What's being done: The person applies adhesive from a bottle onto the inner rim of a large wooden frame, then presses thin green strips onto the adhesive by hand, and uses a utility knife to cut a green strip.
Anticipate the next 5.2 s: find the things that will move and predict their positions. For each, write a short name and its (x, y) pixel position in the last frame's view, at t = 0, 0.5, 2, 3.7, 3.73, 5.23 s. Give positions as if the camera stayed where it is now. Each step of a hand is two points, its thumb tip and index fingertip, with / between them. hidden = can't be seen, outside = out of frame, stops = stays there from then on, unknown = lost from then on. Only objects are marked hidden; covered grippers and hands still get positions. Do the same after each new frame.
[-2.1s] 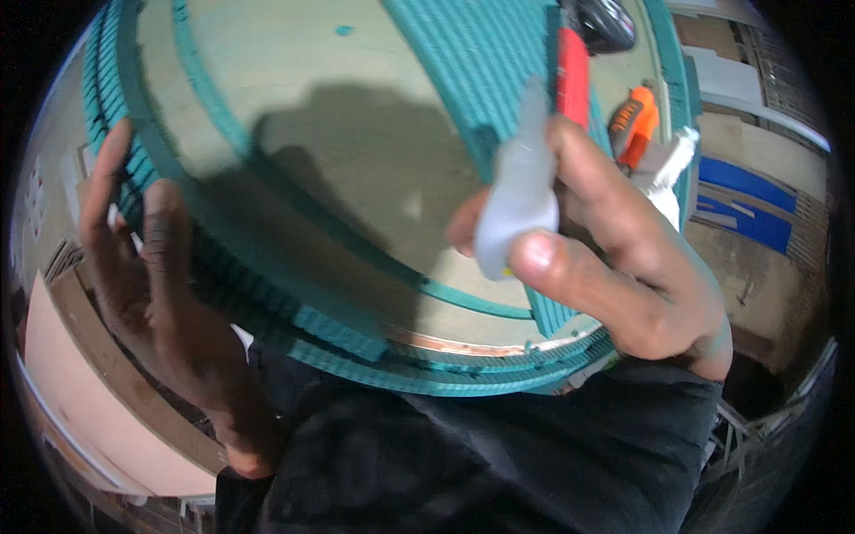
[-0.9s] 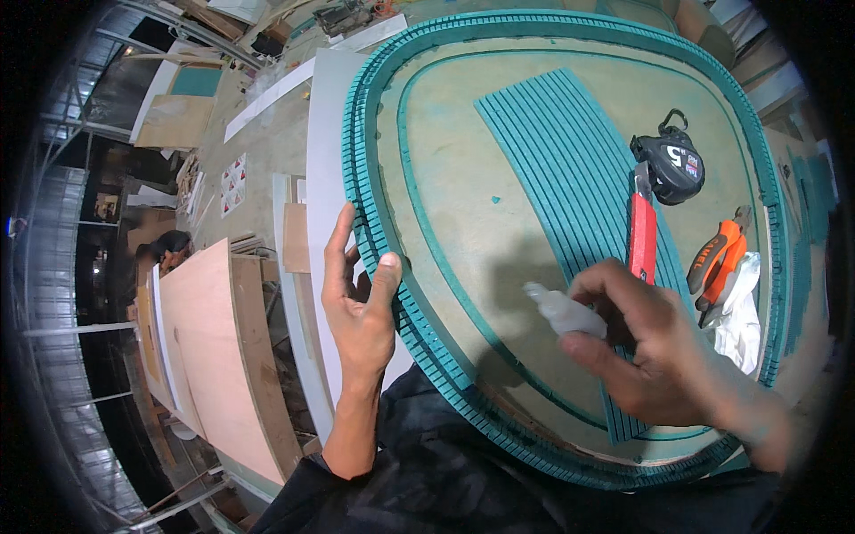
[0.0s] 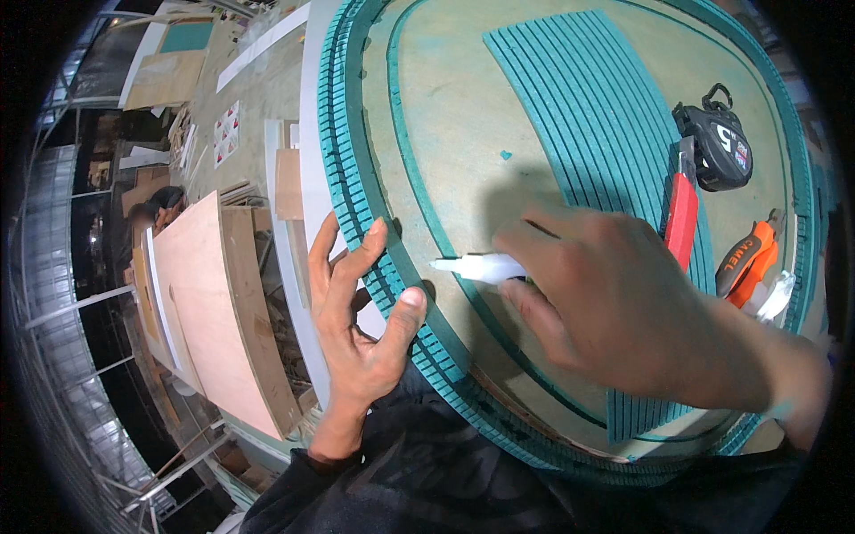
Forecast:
small white glue bottle: (484, 268) (444, 246) (475, 311) (504, 343) (507, 342) (751, 442)
left hand: (411, 295)/(375, 225) (408, 281)/(379, 226) (435, 301)/(380, 219) (453, 335)/(425, 316) (453, 335)/(425, 316) (412, 278)/(407, 250)
right hand: (533, 299)/(532, 273) (483, 256)/(482, 237) (526, 325)/(522, 314) (542, 345)/(540, 333) (549, 346)/(545, 332) (743, 448)/(750, 438)

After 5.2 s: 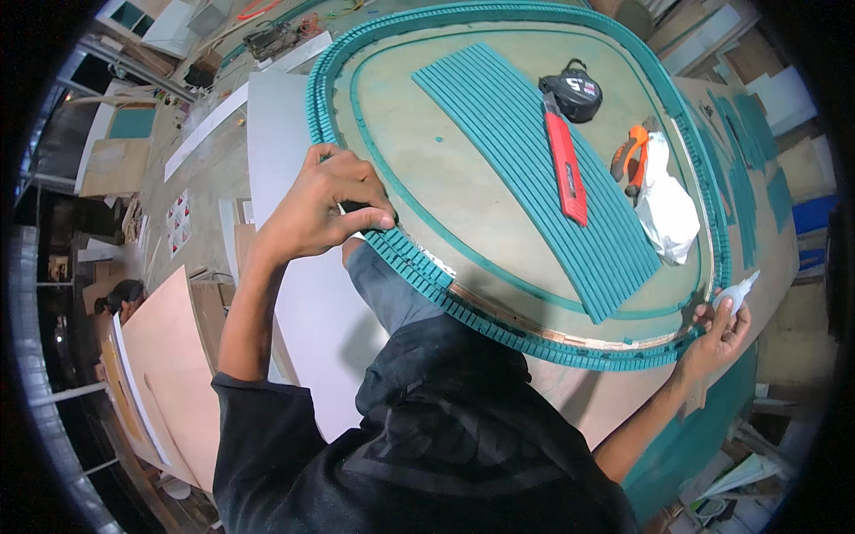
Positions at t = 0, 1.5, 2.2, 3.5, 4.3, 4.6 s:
small white glue bottle: (733, 295) (747, 294) (749, 293) (742, 303) (743, 319) (727, 358)
left hand: (393, 232)/(385, 218) (394, 201)/(352, 178) (401, 207)/(355, 189) (349, 203)/(328, 186) (445, 283)/(433, 268) (448, 287)/(433, 271)
right hand: (728, 301)/(732, 296) (737, 295)/(744, 289) (740, 293)/(743, 286) (733, 301)/(735, 297) (740, 313)/(741, 308) (717, 348)/(720, 347)

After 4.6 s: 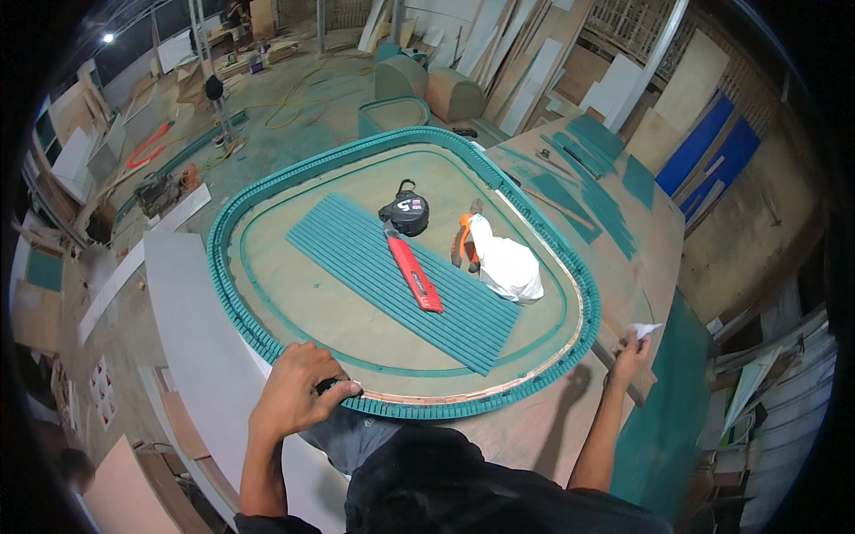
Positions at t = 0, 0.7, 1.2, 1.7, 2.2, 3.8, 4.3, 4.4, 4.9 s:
small white glue bottle: (643, 331) (546, 397) stops
left hand: (356, 394)/(341, 386) (345, 400)/(344, 373) (341, 400)/(338, 379) outside outside unknown
right hand: (627, 331)/(629, 329) (543, 391)/(548, 394) (655, 308)/(658, 314) unknown

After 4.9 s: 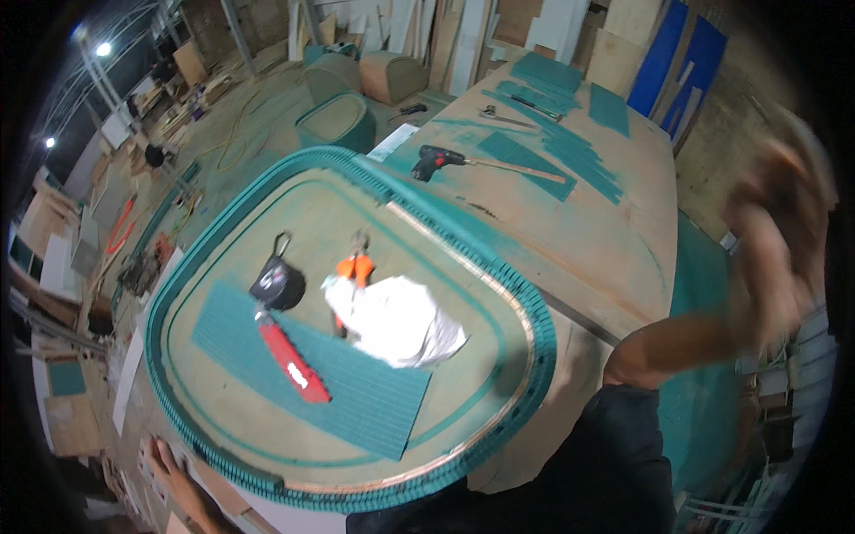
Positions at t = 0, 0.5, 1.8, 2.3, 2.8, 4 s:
narrow green grooved strip: (577, 171) (577, 171) (583, 182) (581, 191) (581, 215) (667, 187)
left hand: (158, 442)/(154, 432) (179, 467)/(167, 456) (185, 466)/(168, 444) (210, 454)/(193, 441) (221, 448)/(200, 442) (219, 430)/(181, 419)
right hand: (747, 211)/(755, 156) (575, 251)/(590, 243) (602, 212)/(613, 204) (596, 230)/(604, 225) (590, 246)/(596, 244) (747, 89)/(752, 86)

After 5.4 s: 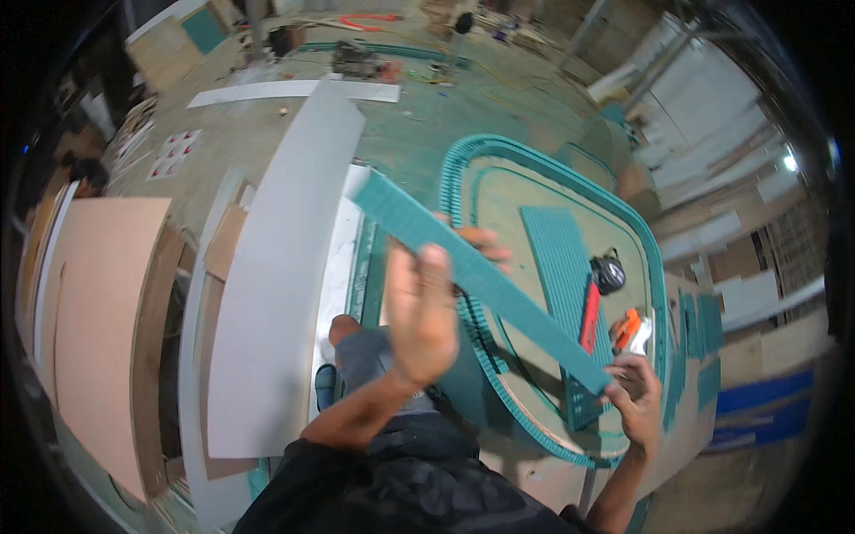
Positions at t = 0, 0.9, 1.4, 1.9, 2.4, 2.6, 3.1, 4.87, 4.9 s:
narrow green grooved strip: (488, 284) (351, 247) (196, 222) (178, 211) (145, 208) (157, 208) (416, 505) outside outside
red utility knife: (589, 315) (589, 315) (589, 315) (589, 315) (589, 315) (599, 316) outside outside outside
left hand: (433, 246)/(451, 217) (284, 204)/(325, 177) (132, 194)/(194, 178) (159, 180)/(190, 190) (148, 138)/(159, 161) (168, 125)/(178, 159) (411, 509)/(396, 496) outside outside
right hand: (612, 386)/(619, 364) (581, 358)/(579, 341) (564, 345)/(575, 322) (584, 353)/(611, 328) (607, 335)/(621, 328) (613, 342)/(630, 326) outside outside outside

